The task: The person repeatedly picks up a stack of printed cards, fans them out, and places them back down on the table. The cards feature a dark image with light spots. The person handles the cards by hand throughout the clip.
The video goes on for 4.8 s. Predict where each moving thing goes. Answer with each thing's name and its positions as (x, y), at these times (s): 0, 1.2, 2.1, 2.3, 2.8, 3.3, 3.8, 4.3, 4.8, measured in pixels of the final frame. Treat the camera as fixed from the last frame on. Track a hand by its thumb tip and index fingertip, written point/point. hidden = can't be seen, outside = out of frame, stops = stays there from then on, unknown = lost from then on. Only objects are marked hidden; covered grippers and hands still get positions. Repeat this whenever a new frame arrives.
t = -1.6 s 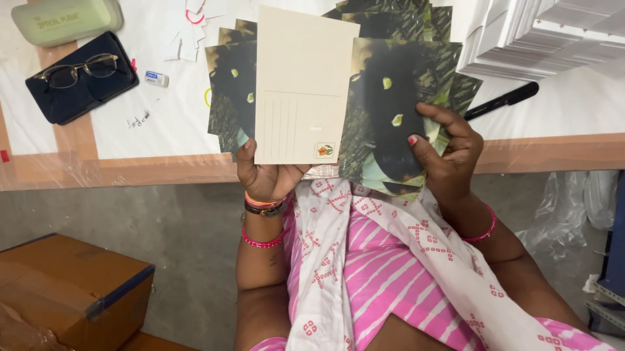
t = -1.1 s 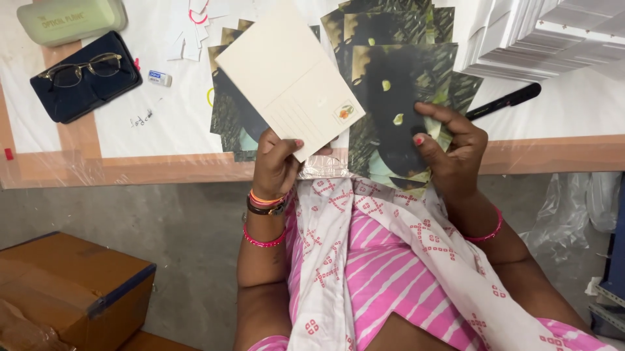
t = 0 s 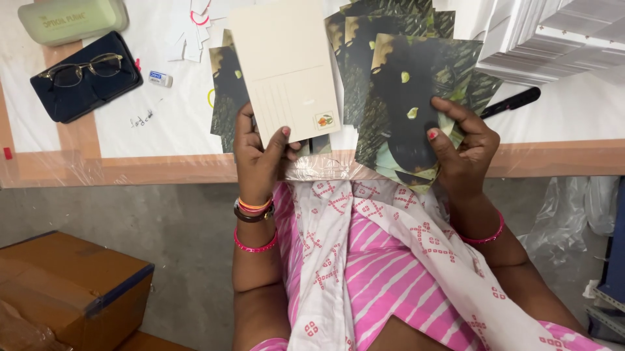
postcard with cream stamped back: (286, 70) (149, 5) (182, 14) stops
fanned bunch of dark postcards: (418, 107) (413, 101) (418, 95) (418, 97) (420, 100) (405, 115) (407, 114) (403, 107) (409, 117)
left hand: (285, 127)/(267, 102) (138, 40)/(130, 27) (333, 345)/(466, 327) outside (428, 239)/(446, 223) (375, 149)/(380, 138) (363, 156)/(343, 127) (398, 179)/(349, 101) (382, 177)/(344, 101)
right hand: (430, 129)/(438, 102) (428, 127)/(432, 97) (434, 127)/(440, 87) (443, 128)/(443, 89) (438, 137)/(448, 93) (415, 142)/(426, 107) (432, 144)/(432, 106) (409, 156)/(453, 101) (396, 163)/(444, 100)

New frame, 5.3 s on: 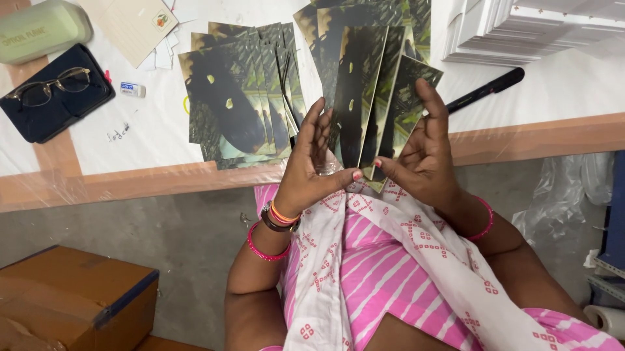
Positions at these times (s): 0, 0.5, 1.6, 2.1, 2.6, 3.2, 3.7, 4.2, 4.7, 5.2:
fanned bunch of dark postcards: (389, 109) (396, 102) (509, 122) (378, 106) (364, 114) (376, 117) (377, 121) (386, 111) (386, 114) (403, 110)
dark postcard with light spots: (355, 99) (291, 97) (371, 28) stops
dark postcard with light spots: hidden hidden hidden hidden hidden hidden hidden (332, 108) (291, 109) (296, 107)
left hand: (357, 175)/(319, 101) (287, 174)/(301, 107) (345, 107)/(326, 66) (327, 135)/(320, 110) (363, 156)/(300, 98) (365, 175)/(319, 95) (364, 178)/(325, 100) (331, 179)/(305, 99) (249, 164)/(286, 121) (258, 157)/(277, 133)
right hand: (379, 157)/(423, 80) (431, 146)/(428, 94) (530, 135)/(563, 101) (425, 111)/(427, 74) (380, 141)/(397, 97) (377, 163)/(417, 98) (372, 167)/(409, 91) (404, 140)/(444, 74) (419, 146)/(404, 112) (428, 127)/(425, 101)

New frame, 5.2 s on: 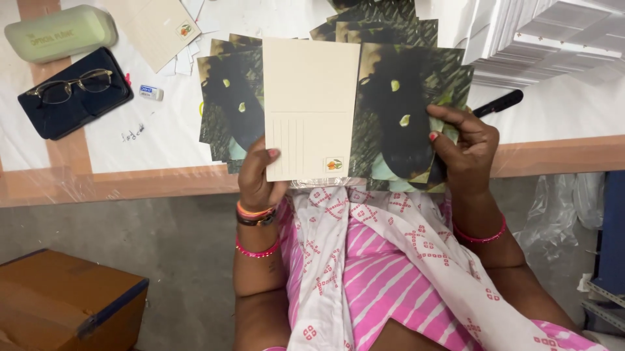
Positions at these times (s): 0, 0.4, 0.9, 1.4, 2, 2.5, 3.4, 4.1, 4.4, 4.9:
fanned bunch of dark postcards: (410, 117) (373, 127) (355, 142) (339, 126) (340, 135) (341, 136) (348, 146) (339, 151) (393, 121) (379, 115)
dark postcard with light spots: (310, 109) (360, 109) (349, 137) (338, 123) (306, 116) (306, 112) (317, 125) (260, 93) (177, 90) (240, 99)
left hand: (270, 154)/(290, 133) (343, 167)/(339, 119) (327, 134)/(316, 112) (342, 149)/(288, 112) (266, 121)/(274, 126) (335, 148)/(254, 102) (287, 134)/(287, 142) (229, 115)/(237, 110) (157, 112)/(155, 100) (214, 109)/(198, 103)
right hand: (433, 134)/(432, 109) (403, 154)/(397, 125) (385, 133)/(395, 156) (375, 109)/(372, 131) (356, 146)/(357, 136) (351, 143)/(353, 139) (375, 119)/(380, 148) (348, 156)/(362, 120) (409, 126)/(431, 94) (396, 120)/(422, 96)

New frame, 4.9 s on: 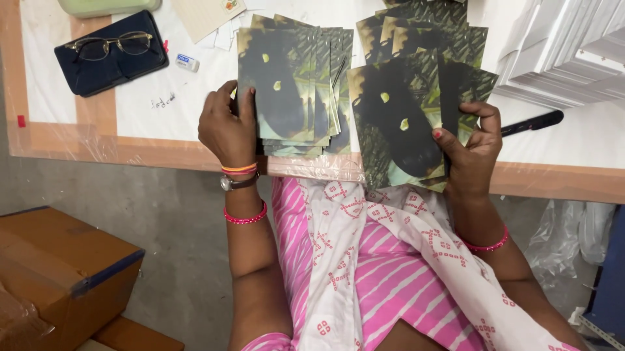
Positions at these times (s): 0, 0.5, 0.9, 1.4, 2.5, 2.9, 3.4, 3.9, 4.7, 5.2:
fanned bunch of dark postcards: (415, 121) (390, 128) (386, 136) (387, 135) (400, 124) (406, 118) (423, 108) (369, 135) (375, 144) (369, 118)
dark postcard with light spots: hidden (368, 127) (355, 127) (353, 126) (261, 76) (304, 59) (297, 62) (252, 96) stops
left hand: (248, 90)/(233, 82) (337, 137)/(325, 125) (307, 120)/(312, 116) (324, 115)/(314, 110) (246, 108)/(220, 90) (289, 109)/(257, 80) (331, 107)/(317, 70) (354, 161)/(320, 109) (347, 140)/(348, 126) (387, 172)/(326, 94)
right hand: (432, 128)/(462, 108) (408, 136)/(433, 119) (387, 153)/(413, 123) (389, 152)/(415, 129) (438, 123)/(432, 110) (442, 120)/(439, 115) (465, 118)/(455, 92) (398, 131)/(395, 134) (424, 100)/(392, 115) (406, 143)/(396, 120)

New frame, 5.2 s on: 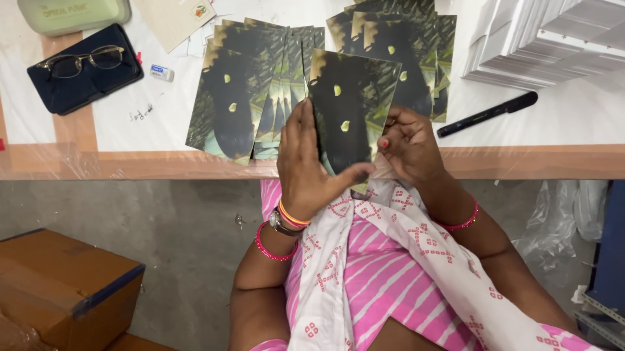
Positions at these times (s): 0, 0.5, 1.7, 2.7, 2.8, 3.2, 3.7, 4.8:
fanned bunch of dark postcards: (350, 117) (357, 129) (400, 103) (408, 105) (408, 102) (381, 119) (367, 133) (313, 113)
dark postcard with light spots: (350, 115) (355, 122) (276, 115) (342, 107) (336, 104) (245, 84) (251, 78) (251, 78)
left hand: (371, 169)/(303, 96) (374, 188)/(340, 110) (267, 160)/(293, 122) (295, 134)/(293, 129) (290, 131)/(289, 126) (209, 118)/(204, 116) (342, 150)/(338, 144) (280, 130)/(286, 135)
right hand: (388, 138)/(378, 117) (375, 171)/(367, 126) (429, 119)/(440, 77) (428, 102)/(421, 104) (431, 102)/(424, 101) (416, 116)/(410, 105) (405, 128)/(395, 128) (401, 136)/(395, 136)

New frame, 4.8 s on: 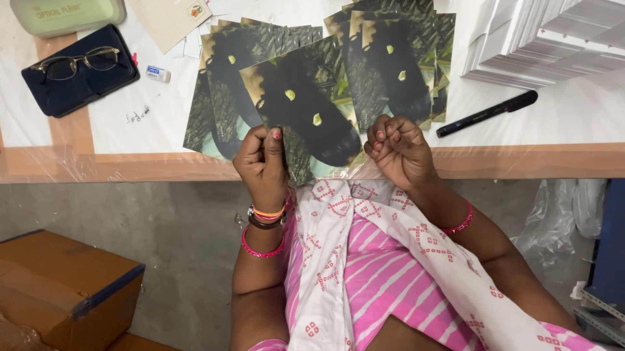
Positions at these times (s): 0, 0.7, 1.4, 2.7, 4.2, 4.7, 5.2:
fanned bunch of dark postcards: (308, 112) (318, 123) (329, 104) (457, 55) (249, 93) (246, 85) (246, 85)
left hand: (275, 131)/(280, 135) (292, 148)/(286, 125) (388, 177)/(384, 168) (359, 163)/(358, 156) (212, 107)/(195, 96) (335, 6)/outside unknown
right hand: (397, 135)/(391, 134) (412, 165)/(366, 130) (387, 165)/(357, 118) (447, 155)/(464, 80) (407, 106)/(421, 65) (410, 62)/(427, 25) (431, 66)/(420, 32)

